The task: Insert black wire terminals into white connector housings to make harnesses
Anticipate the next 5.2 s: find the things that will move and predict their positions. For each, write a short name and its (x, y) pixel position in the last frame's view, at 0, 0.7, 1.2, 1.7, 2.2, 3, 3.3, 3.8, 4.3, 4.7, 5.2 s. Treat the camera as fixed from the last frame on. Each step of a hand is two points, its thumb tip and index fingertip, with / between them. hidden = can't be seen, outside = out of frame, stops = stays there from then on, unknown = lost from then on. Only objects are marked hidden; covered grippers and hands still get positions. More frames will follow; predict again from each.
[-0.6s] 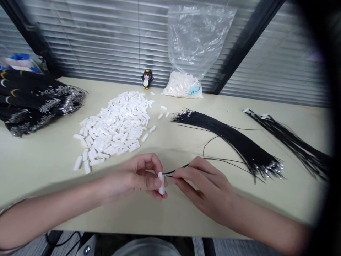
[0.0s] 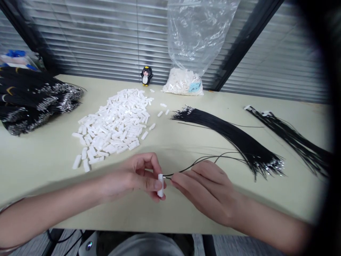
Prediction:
white connector housing: (160, 185) (160, 182) (162, 183) (161, 184) (161, 184) (161, 182) (161, 175) (160, 172) stops
black wire with metal terminal: (218, 157) (218, 154) (218, 153) (218, 153) (217, 153) (217, 152) (218, 143) (199, 161) (200, 162) hidden hidden
black wire with metal terminal: hidden hidden hidden hidden hidden hidden hidden hidden (219, 135) (229, 162) (222, 156)
left hand: (164, 185)/(158, 176) (163, 182)/(158, 172) (163, 184)/(157, 174) (163, 185)/(156, 174) (163, 186)/(156, 174) (164, 184)/(157, 176) (167, 176)/(157, 169) (165, 172)/(157, 168) (165, 170)/(158, 166) stops
right hand: (180, 184)/(178, 178) (179, 181)/(178, 176) (178, 182)/(179, 182) (177, 184)/(178, 183) (177, 183)/(178, 183) (175, 185)/(174, 184) (177, 155)/(178, 160) (187, 125)/(182, 123) (189, 125)/(188, 125) (176, 179)/(171, 176) (175, 169)/(174, 168)

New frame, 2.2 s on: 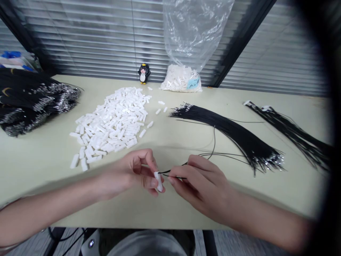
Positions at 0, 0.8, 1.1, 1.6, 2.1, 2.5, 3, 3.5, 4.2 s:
white connector housing: (158, 181) (159, 179) (158, 172) (158, 169) (158, 169) (157, 166) (157, 167) (158, 168) (158, 166)
black wire with metal terminal: (214, 149) (214, 148) (214, 139) (196, 158) (197, 159) hidden hidden hidden hidden
black wire with metal terminal: hidden hidden hidden hidden (218, 131) (225, 158) (219, 152) (219, 153) (195, 156)
left hand: (160, 183)/(153, 172) (161, 181)/(154, 174) (164, 173)/(155, 167) (162, 169)/(154, 165) (162, 167)/(155, 163) (161, 166)/(154, 161) (160, 167)/(153, 163) (161, 169)/(153, 163) (162, 165)/(154, 162)
right hand: (174, 180)/(175, 179) (172, 182)/(172, 181) (174, 152)/(176, 157) (185, 123)/(180, 120) (187, 122)/(186, 123) (173, 176)/(168, 173) (172, 166)/(172, 165) (172, 167)/(172, 167) (175, 122)/(172, 122)

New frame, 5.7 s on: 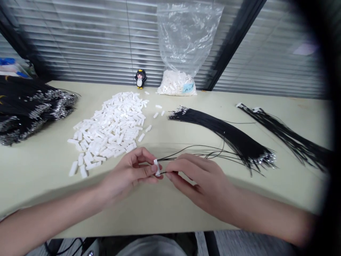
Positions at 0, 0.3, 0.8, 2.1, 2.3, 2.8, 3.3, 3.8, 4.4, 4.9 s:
white connector housing: (157, 168) (157, 171) (158, 174) (157, 170) (160, 173) (160, 175) (160, 174) (160, 173) (151, 172) (156, 179)
left hand: (160, 168)/(153, 163) (159, 171)/(153, 165) (160, 174)/(153, 167) (158, 170)/(152, 164) (161, 175)/(153, 168) (161, 178)/(153, 172) (162, 177)/(155, 172) (163, 177)/(156, 174) (154, 168)/(153, 165) (147, 173)/(158, 170)
right hand: (173, 171)/(171, 170) (175, 167)/(175, 168) (176, 175)/(173, 169) (172, 170)/(172, 173) (171, 171)/(171, 172) (173, 171)/(173, 171) (173, 171)/(174, 169) (172, 174)/(169, 172) (176, 165)/(167, 160) (202, 141)/(200, 142)

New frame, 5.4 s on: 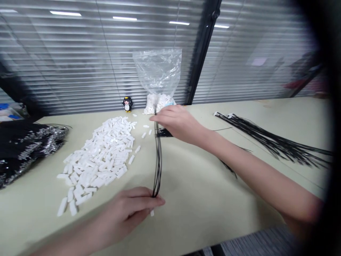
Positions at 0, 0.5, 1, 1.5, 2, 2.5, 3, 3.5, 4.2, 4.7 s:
white connector housing: (152, 209) (149, 193) (148, 191) (140, 179) (142, 181) (143, 182) (143, 181) (143, 182) (144, 183) (146, 191)
pair of black wires: hidden hidden hidden (200, 148) (204, 156) (198, 157) (198, 163) (195, 164) (196, 165) (198, 177)
left hand: (149, 207)/(166, 205) (149, 196)/(159, 185) (150, 198)/(157, 182) (145, 182)/(145, 168) (146, 185)/(148, 172) (146, 186)/(149, 172) (146, 184)/(148, 171) (147, 185)/(149, 171) (146, 187)/(150, 173) (149, 198)/(157, 179)
right hand: (163, 123)/(152, 121) (172, 132)/(176, 130) (174, 129)/(176, 129) (175, 145)/(169, 146) (172, 164)/(167, 162) (168, 170)/(158, 166) (167, 169)/(159, 167) (164, 170)/(155, 167) (159, 170)/(158, 173) (161, 190)/(163, 198)

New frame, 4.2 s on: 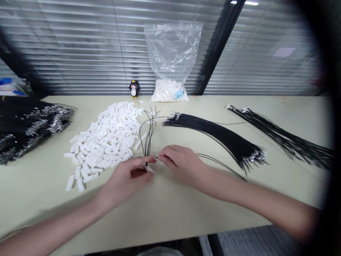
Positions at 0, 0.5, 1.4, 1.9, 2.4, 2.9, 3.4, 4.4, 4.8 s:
white connector housing: (149, 169) (153, 177) (152, 182) (152, 185) (153, 186) (153, 184) (154, 189) (150, 181) (152, 188)
pair of black wires: (205, 156) (210, 168) (205, 166) (201, 158) (201, 161) (200, 163) (199, 162) (201, 164) (199, 161)
left hand: (152, 172)/(156, 160) (155, 184)/(164, 166) (154, 189)/(167, 170) (155, 192)/(167, 174) (155, 193)/(168, 175) (156, 190)/(166, 171) (153, 187)/(168, 174) (149, 188)/(154, 177) (151, 194)/(156, 173)
right hand: (165, 158)/(164, 161) (168, 177)/(169, 184) (168, 183)/(166, 185) (171, 190)/(167, 187) (175, 197)/(166, 193) (171, 191)/(166, 191) (167, 191)/(164, 193) (169, 180)/(168, 183) (169, 191)/(167, 190)

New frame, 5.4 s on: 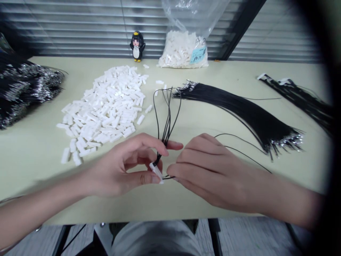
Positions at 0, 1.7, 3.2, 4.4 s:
white connector housing: (157, 172) (152, 153) (152, 167) (155, 178)
pair of black wires: (224, 140) (198, 120) (200, 119) (203, 127)
black wire with metal terminal: hidden hidden (225, 125) (222, 144)
left hand: (156, 179)/(166, 157) (158, 154)/(159, 135) (156, 174)/(165, 139) (165, 181)/(171, 148)
right hand: (182, 176)/(170, 171) (173, 97)/(177, 97) (191, 178)/(177, 170) (181, 206)/(165, 189)

